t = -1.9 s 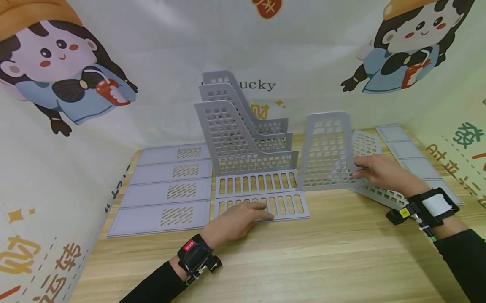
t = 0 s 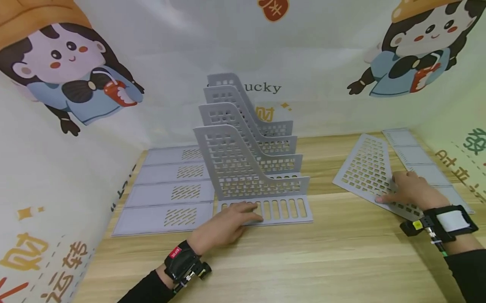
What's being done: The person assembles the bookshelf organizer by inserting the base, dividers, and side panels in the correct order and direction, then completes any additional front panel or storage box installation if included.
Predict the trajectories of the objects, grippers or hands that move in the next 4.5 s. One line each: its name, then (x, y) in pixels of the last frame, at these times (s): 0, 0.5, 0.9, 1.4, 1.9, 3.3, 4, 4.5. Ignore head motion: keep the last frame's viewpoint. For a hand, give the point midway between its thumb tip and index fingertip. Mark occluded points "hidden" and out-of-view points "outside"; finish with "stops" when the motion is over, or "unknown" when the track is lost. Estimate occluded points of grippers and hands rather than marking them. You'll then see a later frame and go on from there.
grey perforated divider panel: (374, 177) (372, 169) (372, 156) (349, 177) (348, 183) (284, 192) (232, 199) (235, 200)
left hand: (247, 217) (248, 216) (238, 214) (222, 214) (221, 216) (220, 215) (219, 219) (210, 195)
right hand: (369, 188) (364, 190) (370, 178) (366, 192) (362, 198) (305, 208) (255, 211) unknown

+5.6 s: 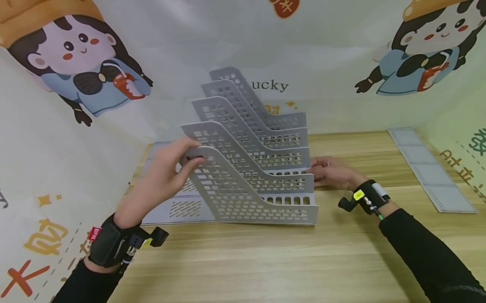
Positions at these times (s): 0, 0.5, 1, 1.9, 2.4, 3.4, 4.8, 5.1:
grey perforated divider panel: (247, 170) (296, 170) (302, 176) (300, 176) (301, 177) (324, 173) (321, 174) (320, 174)
grey perforated divider panel: (240, 198) (301, 204) (316, 201) (312, 201) (312, 201) (339, 199) (332, 199) (331, 199)
grey slotted file rack with dividers: (258, 148) (299, 144) (304, 148) (304, 148) (304, 148) (324, 143) (322, 147) (322, 147)
wide grey four-section base panel: (176, 187) (176, 187) (176, 187) (176, 187) (184, 180) (215, 174) (223, 175) (222, 176)
left hand: (202, 158) (204, 184) (230, 208) (201, 203) (200, 199) (234, 194) (236, 198) (233, 200)
right hand: (300, 169) (343, 130) (330, 112) (352, 148) (326, 119) (355, 115) stops

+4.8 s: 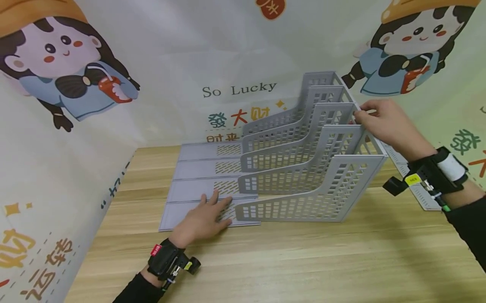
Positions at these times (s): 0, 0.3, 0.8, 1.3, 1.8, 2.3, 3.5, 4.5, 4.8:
left hand: (227, 204) (224, 206) (221, 204) (220, 171) (227, 148) (230, 137) (241, 128) stops
right hand: (339, 117) (339, 119) (338, 124) (346, 132) (352, 132) (353, 132) (346, 136) stops

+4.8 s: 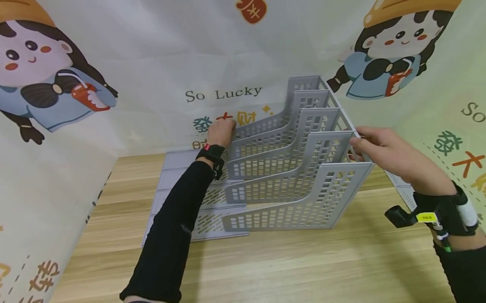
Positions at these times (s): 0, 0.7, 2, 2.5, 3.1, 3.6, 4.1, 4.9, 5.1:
left hand: (229, 131) (230, 148) (224, 135) (225, 135) (232, 157) (230, 166) (230, 167) (226, 157) (228, 145)

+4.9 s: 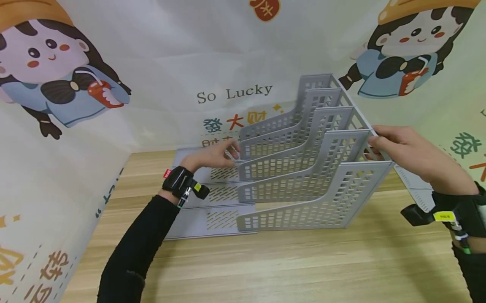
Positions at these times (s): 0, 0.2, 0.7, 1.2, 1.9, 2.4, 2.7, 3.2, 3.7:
left hand: (236, 155) (237, 143) (238, 149) (239, 150) (236, 129) (232, 137) (249, 183) (248, 187) (248, 187)

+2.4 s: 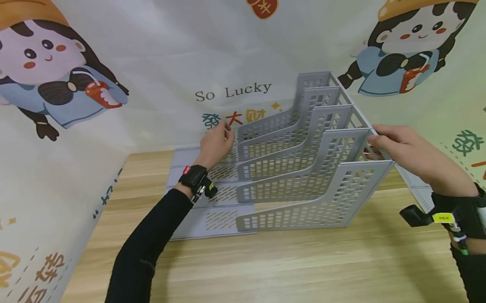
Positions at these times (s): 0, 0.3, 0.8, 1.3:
left hand: (231, 136) (249, 183) (247, 187) (247, 187)

